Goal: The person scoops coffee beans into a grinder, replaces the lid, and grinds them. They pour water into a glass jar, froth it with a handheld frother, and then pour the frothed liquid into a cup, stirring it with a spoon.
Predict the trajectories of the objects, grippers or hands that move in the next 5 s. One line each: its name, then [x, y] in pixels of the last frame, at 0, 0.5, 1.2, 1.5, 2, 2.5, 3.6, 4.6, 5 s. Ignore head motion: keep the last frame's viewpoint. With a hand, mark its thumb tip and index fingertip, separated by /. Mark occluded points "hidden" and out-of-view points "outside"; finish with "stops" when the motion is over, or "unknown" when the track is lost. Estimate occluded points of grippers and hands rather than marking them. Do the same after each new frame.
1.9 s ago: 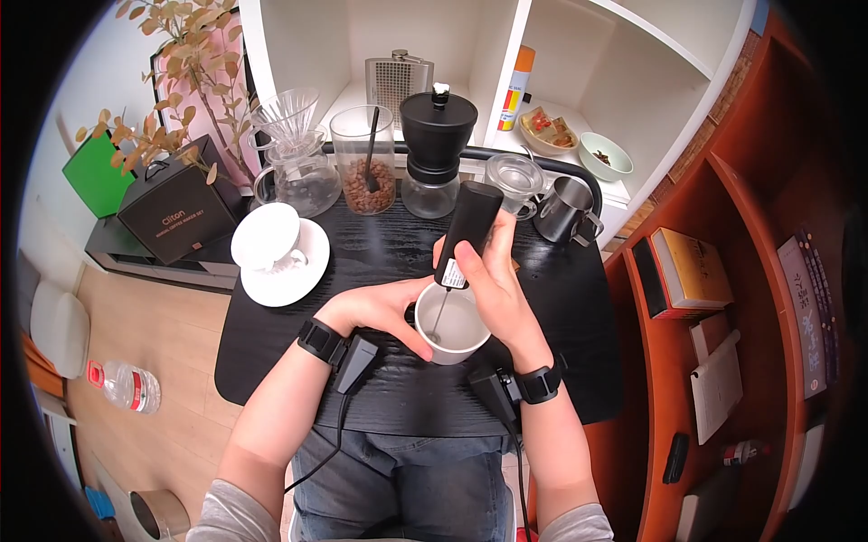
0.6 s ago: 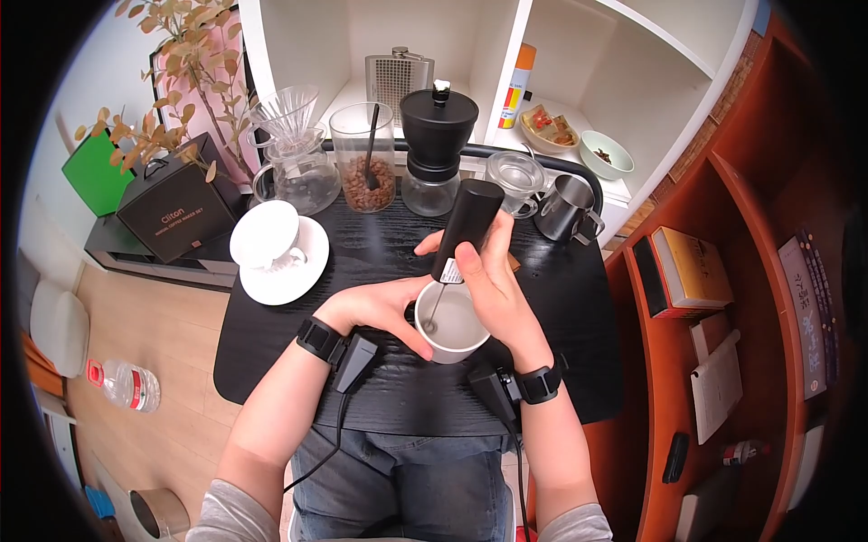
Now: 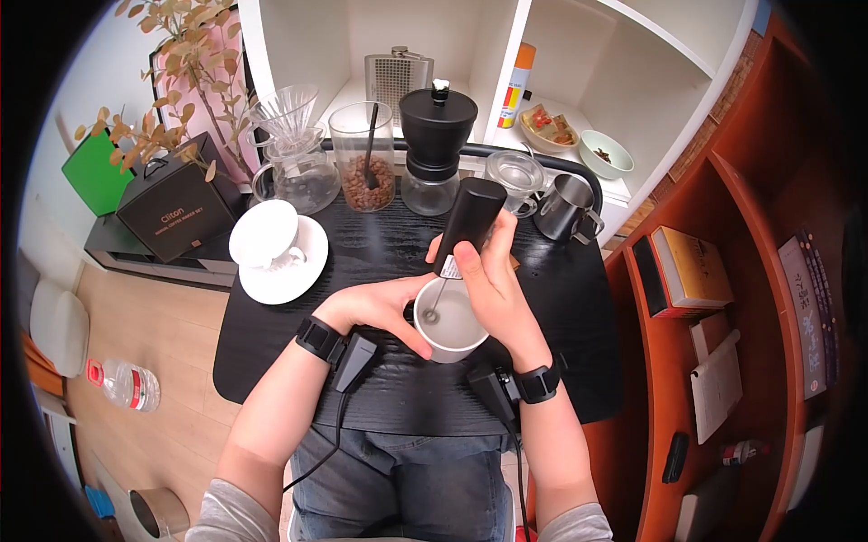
black handheld milk frother: [465, 237] [457, 240] [449, 243] [459, 236] [460, 239] [458, 236] [468, 232] [468, 233] [444, 243]
right hand: [457, 243]/[470, 202] [444, 250]/[447, 209] [446, 247]/[457, 211] [444, 251]/[462, 207] [465, 240]/[464, 213] [440, 255]/[452, 210] [453, 246]/[476, 202] [457, 241]/[469, 204] [438, 254]/[445, 209]

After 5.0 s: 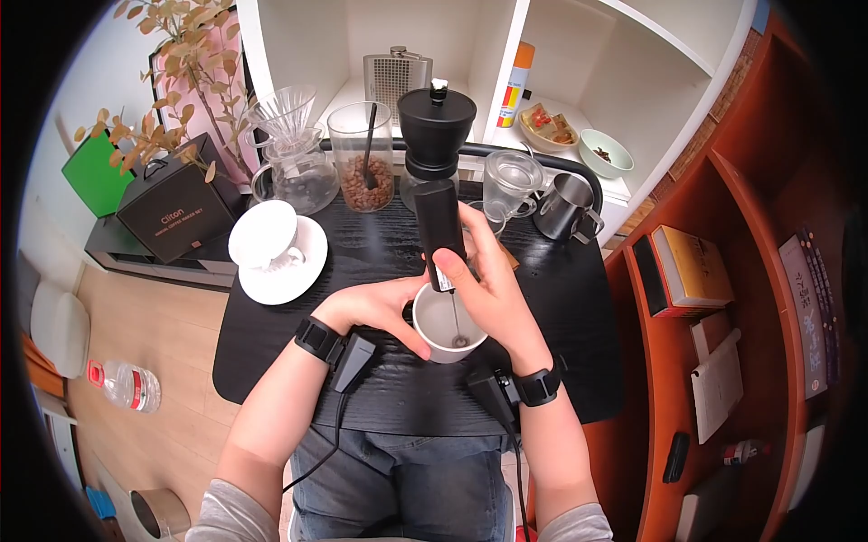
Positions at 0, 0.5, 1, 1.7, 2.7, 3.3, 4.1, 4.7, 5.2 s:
black handheld milk frother: [442, 243] [458, 234] [444, 242] [444, 242] [485, 258] [496, 266] [506, 252] stops
right hand: [436, 254]/[443, 208] [448, 247]/[462, 198] [431, 262]/[448, 204] [436, 254]/[448, 214] [441, 282]/[449, 246] [483, 265]/[464, 275] [492, 230]/[474, 239] [497, 237]/[483, 253] [460, 255]/[473, 257]

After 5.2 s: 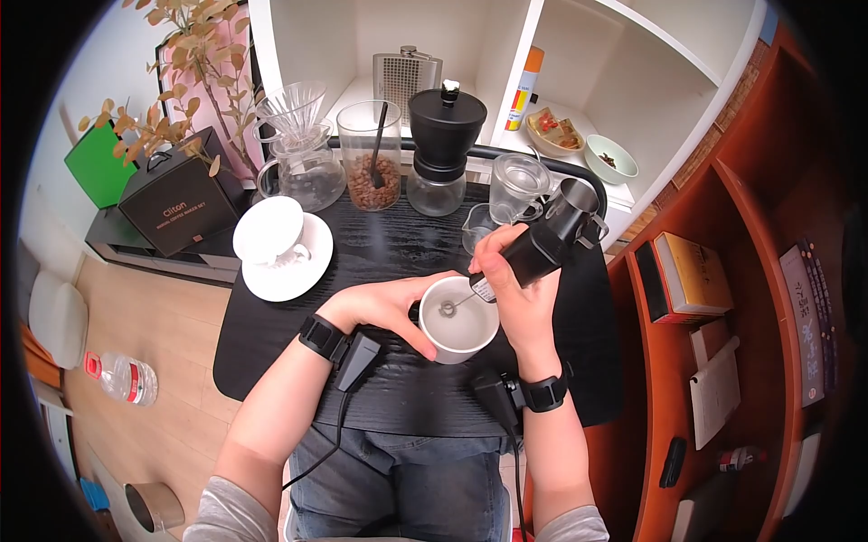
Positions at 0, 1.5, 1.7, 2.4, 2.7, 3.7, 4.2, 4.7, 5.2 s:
black handheld milk frother: [518, 262] [495, 243] [500, 241] [494, 245] [499, 241] [493, 247] [494, 250] [489, 249] [479, 252]
right hand: [471, 257]/[483, 259] [506, 243]/[504, 179] [505, 240]/[521, 179] [500, 236]/[508, 179] [494, 246]/[518, 187] [495, 240]/[512, 178] [485, 247]/[525, 195] [476, 257]/[504, 187] [449, 273]/[491, 185]

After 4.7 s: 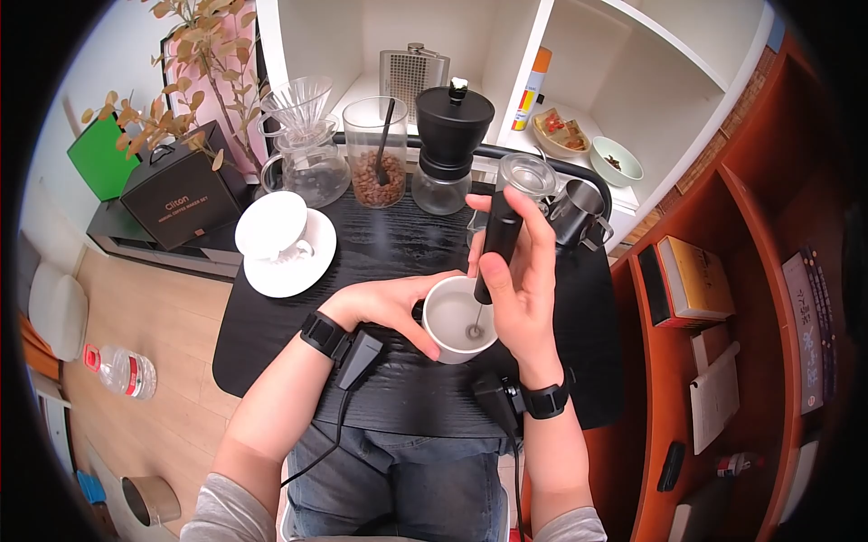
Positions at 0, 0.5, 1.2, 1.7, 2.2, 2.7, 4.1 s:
black handheld milk frother: [496, 249] [486, 252] [495, 253] [486, 248] [498, 254] [468, 253] [491, 248]
left hand: [436, 361]/[481, 289] [434, 361]/[475, 305] [437, 361]/[479, 298] [437, 363]/[481, 299] [436, 363]/[480, 291] [435, 363]/[473, 307] unknown
right hand: [483, 256]/[512, 187] [455, 273]/[499, 185] [467, 269]/[521, 202] [459, 274]/[489, 201] [464, 268]/[517, 202] [449, 279]/[474, 199] [460, 268]/[511, 203]

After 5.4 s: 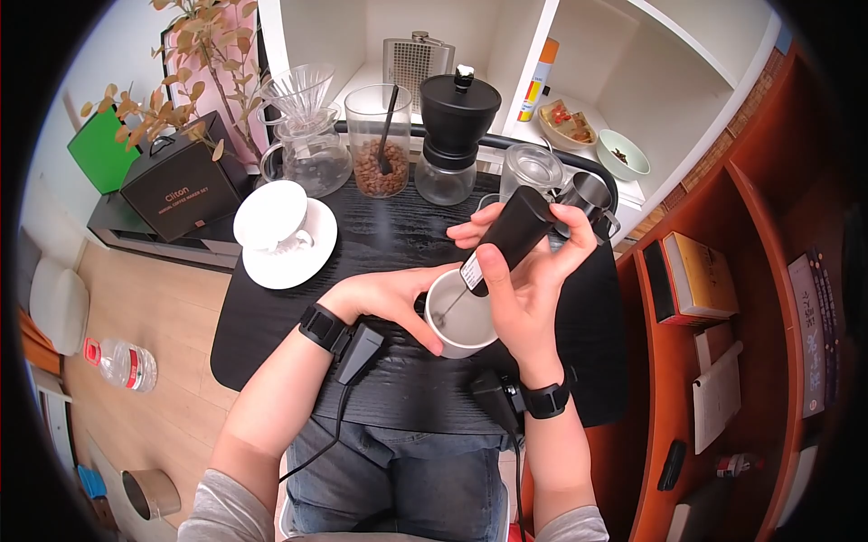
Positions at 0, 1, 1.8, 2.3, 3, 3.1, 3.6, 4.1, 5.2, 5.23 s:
black handheld milk frother: [503, 244] [511, 245] [511, 242] [495, 243] [505, 239] [502, 239] [502, 237] [530, 233] [565, 240] [566, 240]
right hand: [474, 249]/[546, 198] [482, 246]/[551, 204] [492, 239]/[554, 194] [476, 246]/[523, 177] [484, 245]/[535, 186] [483, 242]/[527, 179] [479, 242]/[535, 177] [510, 224]/[577, 185] [570, 212]/[614, 209] [572, 213]/[616, 209]

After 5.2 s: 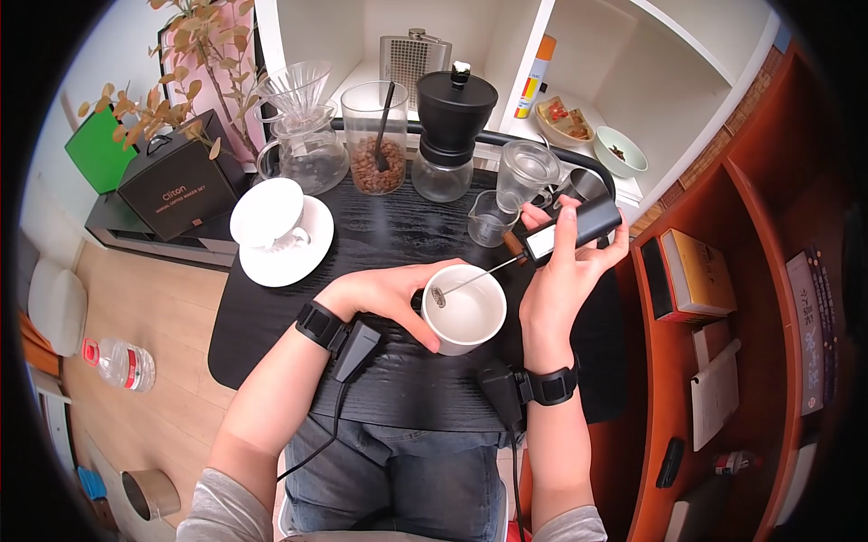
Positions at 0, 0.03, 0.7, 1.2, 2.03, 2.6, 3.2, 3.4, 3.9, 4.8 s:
black handheld milk frother: [562, 236] [563, 236] [582, 236] [586, 239] [587, 239] [584, 240] [585, 243] [599, 274] [580, 301] [602, 258]
right hand: [566, 208]/[611, 205] [569, 209]/[613, 205] [601, 209]/[633, 211] [600, 214]/[629, 200] [603, 215]/[632, 200] [612, 218]/[625, 203] [614, 220]/[612, 208] [630, 263]/[619, 248] [585, 313]/[597, 293] [575, 275]/[581, 280]

